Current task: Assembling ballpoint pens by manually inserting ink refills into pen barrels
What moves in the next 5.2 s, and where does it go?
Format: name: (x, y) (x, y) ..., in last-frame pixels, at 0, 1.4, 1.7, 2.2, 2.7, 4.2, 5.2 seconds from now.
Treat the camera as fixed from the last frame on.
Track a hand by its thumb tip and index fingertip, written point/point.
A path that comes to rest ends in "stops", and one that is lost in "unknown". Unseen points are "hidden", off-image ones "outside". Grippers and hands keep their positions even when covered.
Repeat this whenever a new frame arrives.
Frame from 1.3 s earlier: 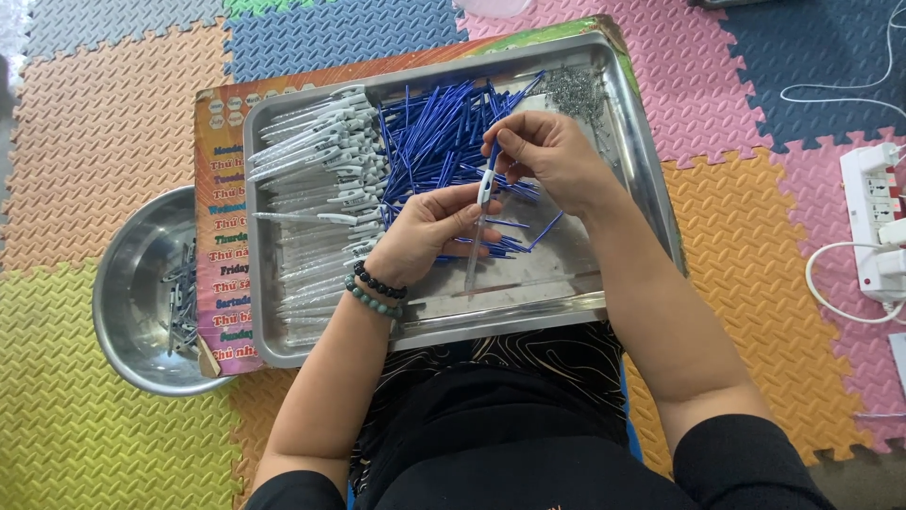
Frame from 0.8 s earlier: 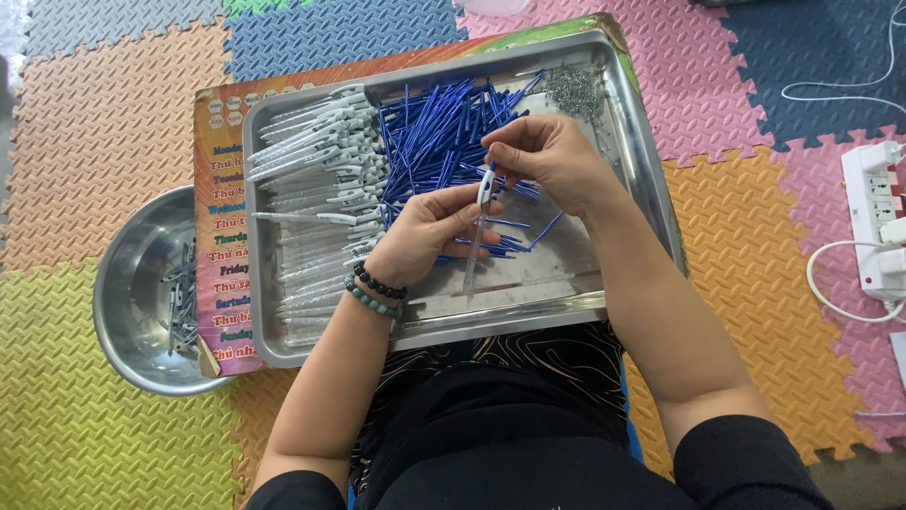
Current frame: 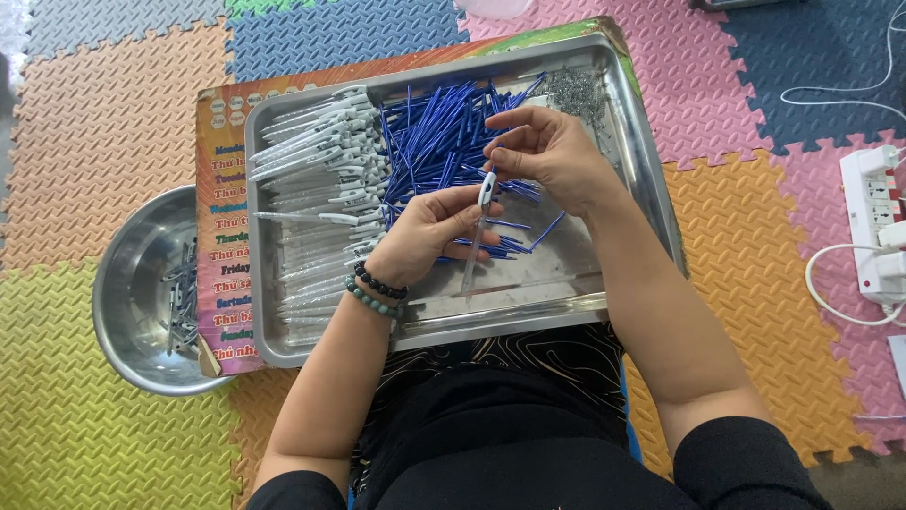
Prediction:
clear pen barrel with white clip: (477, 232) (477, 232) (478, 231) (462, 220) (441, 202) (475, 228) (436, 196)
left hand: (477, 208)/(490, 187) (478, 210)/(488, 187) (483, 212)/(490, 188) (462, 194)/(458, 153) (429, 174)/(424, 138) (474, 210)/(487, 180) (421, 170)/(420, 141)
right hand: (493, 156)/(492, 121) (491, 155)/(498, 139) (482, 148)/(496, 151) (493, 162)/(513, 152) (502, 217)/(503, 213) (486, 159)/(489, 105) (488, 191)/(488, 184)

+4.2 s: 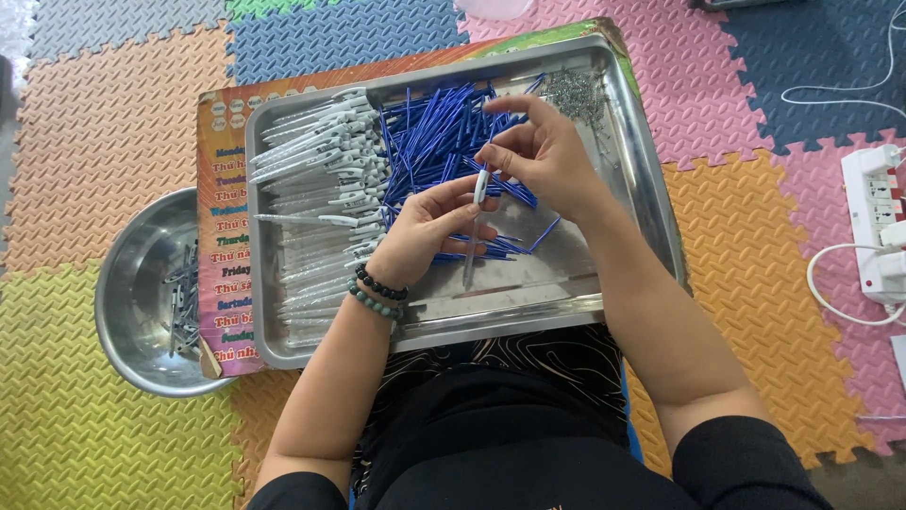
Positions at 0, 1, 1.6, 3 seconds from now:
clear pen barrel with white clip: (474, 228) (435, 196) (441, 201) (478, 231)
left hand: (474, 209)/(486, 180) (420, 170)/(419, 141) (425, 175)/(424, 147) (480, 220)/(491, 186)
right hand: (485, 159)/(488, 105) (487, 191)/(487, 184) (490, 205)/(490, 194) (502, 128)/(509, 122)

